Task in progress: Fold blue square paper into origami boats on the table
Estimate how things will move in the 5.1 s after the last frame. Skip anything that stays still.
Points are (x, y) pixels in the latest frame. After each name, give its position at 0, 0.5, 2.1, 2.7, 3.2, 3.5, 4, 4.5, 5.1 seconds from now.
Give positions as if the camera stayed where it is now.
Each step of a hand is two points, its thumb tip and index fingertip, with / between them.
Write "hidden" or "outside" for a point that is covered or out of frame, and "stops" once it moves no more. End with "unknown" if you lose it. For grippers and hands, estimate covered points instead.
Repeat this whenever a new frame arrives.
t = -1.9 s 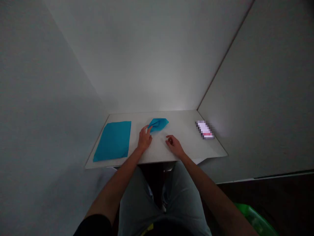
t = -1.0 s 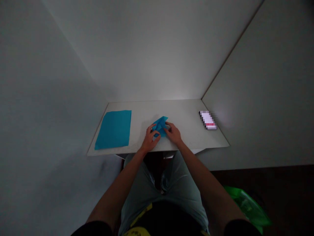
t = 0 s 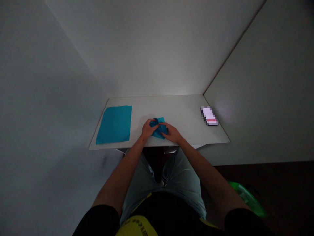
creased blue origami paper: (159, 128) (158, 128) (159, 120) (158, 121) (151, 124) (158, 122) (164, 127) (162, 127) (165, 131)
left hand: (159, 124)/(156, 121) (154, 117)/(154, 119) (146, 124)/(148, 125) (145, 121)/(145, 127) (148, 124)/(147, 125) (141, 121)/(141, 126) (162, 131)/(160, 123) (162, 134)/(158, 124) (162, 153)/(160, 136)
right hand: (161, 133)/(158, 124) (163, 130)/(159, 124) (171, 128)/(171, 117) (169, 131)/(165, 125) (155, 135)/(153, 124) (170, 132)/(167, 125) (166, 129)/(163, 123) (170, 120)/(170, 113) (174, 133)/(170, 128)

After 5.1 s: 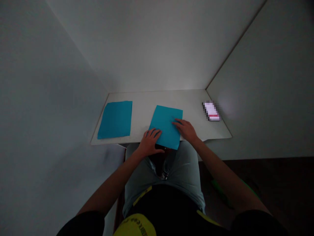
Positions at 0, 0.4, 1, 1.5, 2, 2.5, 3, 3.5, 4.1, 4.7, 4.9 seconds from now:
creased blue origami paper: (166, 127) (165, 125) (166, 120) (167, 124) (165, 120) (163, 122) (163, 124) (162, 124) (164, 124) (164, 127) (165, 127)
left hand: (163, 148)/(161, 131) (154, 137)/(158, 135) (160, 126)/(148, 116) (156, 136)/(159, 128) (152, 127)/(151, 125) (158, 127)/(159, 121) (158, 130)/(156, 120) (159, 132)/(157, 122) (160, 141)/(160, 129) (157, 138)/(160, 133) (156, 137)/(161, 134)
right hand: (175, 128)/(171, 124) (175, 145)/(172, 131) (178, 121)/(180, 124) (176, 135)/(174, 132) (174, 127)/(178, 118) (166, 139)/(164, 129) (167, 138)/(165, 136) (165, 130)/(163, 126) (168, 130)/(168, 122) (170, 134)/(168, 125) (170, 133)/(169, 124)

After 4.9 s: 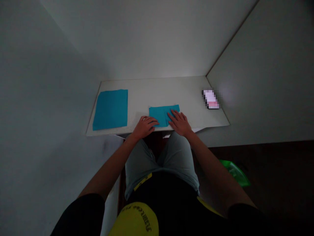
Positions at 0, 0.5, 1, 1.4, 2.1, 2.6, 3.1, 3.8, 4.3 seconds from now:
creased blue origami paper: (163, 116) (164, 116) (164, 116) (165, 121) (163, 123) stops
left hand: (154, 127)/(159, 123) (161, 119)/(154, 110) (159, 121)/(164, 117) (160, 123)/(163, 119) (155, 134)/(157, 124) (152, 134)/(151, 130) (150, 125)/(148, 124) (151, 129)/(156, 122) (156, 121)/(157, 118)
right hand: (169, 122)/(167, 113) (169, 123)/(167, 116) (167, 128)/(166, 118) (166, 137)/(165, 121) (173, 129)/(171, 120) (173, 127)/(171, 120) (173, 126)/(171, 120) (165, 131)/(162, 121) (167, 121)/(165, 118)

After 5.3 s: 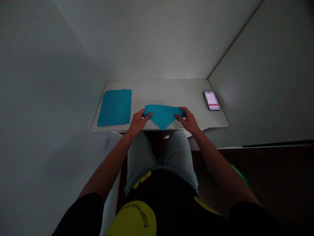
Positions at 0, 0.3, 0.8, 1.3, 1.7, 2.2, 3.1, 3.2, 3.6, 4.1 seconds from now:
creased blue origami paper: (163, 115) (163, 118) (164, 122) (164, 124) (165, 126) (165, 125) (164, 126) (165, 126) (165, 119) (165, 113)
left hand: (151, 114)/(150, 115) (153, 117)/(150, 109) (151, 130)/(154, 123) (154, 123)/(152, 117) (154, 124)/(150, 115) (153, 123)/(151, 118) (150, 127)/(155, 122) (152, 130)/(155, 123) (153, 122)/(153, 120) (157, 121)/(155, 118)
right hand: (174, 116)/(175, 110) (172, 115)/(174, 107) (174, 126)/(171, 118) (176, 131)/(172, 123) (179, 128)/(174, 125) (178, 126)/(176, 121) (178, 126)/(174, 121) (176, 129)/(174, 122) (176, 122)/(177, 122) (177, 116)/(176, 113)

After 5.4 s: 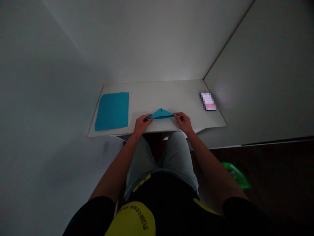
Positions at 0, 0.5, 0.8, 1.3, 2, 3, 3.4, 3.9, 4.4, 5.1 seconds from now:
creased blue origami paper: (161, 114) (162, 116) (158, 117) (159, 120) (159, 122) (161, 114) (162, 117) (161, 120) (164, 117) (162, 120)
left hand: (153, 118)/(152, 115) (153, 120)/(153, 116) (154, 122)/(151, 112) (155, 122)/(155, 119) (153, 121)/(154, 116) (156, 114)/(154, 111) (155, 114)/(155, 115) (158, 118)/(154, 116) (160, 119)/(161, 120) (165, 125)/(164, 114)
right hand: (174, 115)/(174, 115) (168, 112)/(169, 109) (162, 118)/(158, 114) (165, 121)/(163, 119) (165, 121)/(161, 116) (168, 114)/(168, 113) (169, 114)/(168, 113) (166, 120)/(166, 119) (165, 117)/(168, 114) (161, 121)/(164, 116)

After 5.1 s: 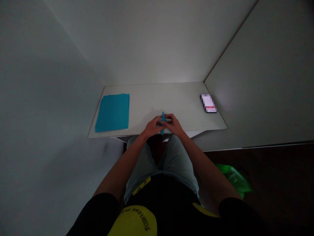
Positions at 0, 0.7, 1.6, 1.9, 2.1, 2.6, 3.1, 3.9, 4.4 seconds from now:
creased blue origami paper: (163, 122) (164, 121) (164, 121) (163, 122) (164, 122) (165, 114) (164, 117) (163, 118) (159, 118)
left hand: (166, 127)/(165, 116) (164, 124)/(163, 114) (163, 123)/(162, 118) (161, 119)/(161, 120) (161, 118)/(161, 120) (152, 112)/(153, 117) (162, 121)/(159, 116) (152, 113)/(155, 122) (143, 110)/(150, 113)
right hand: (162, 123)/(165, 118) (166, 121)/(165, 115) (169, 119)/(166, 117) (165, 119)/(166, 120) (167, 118)/(168, 120) (175, 113)/(174, 114) (173, 115)/(174, 115) (176, 112)/(170, 122) (171, 117)/(170, 114)

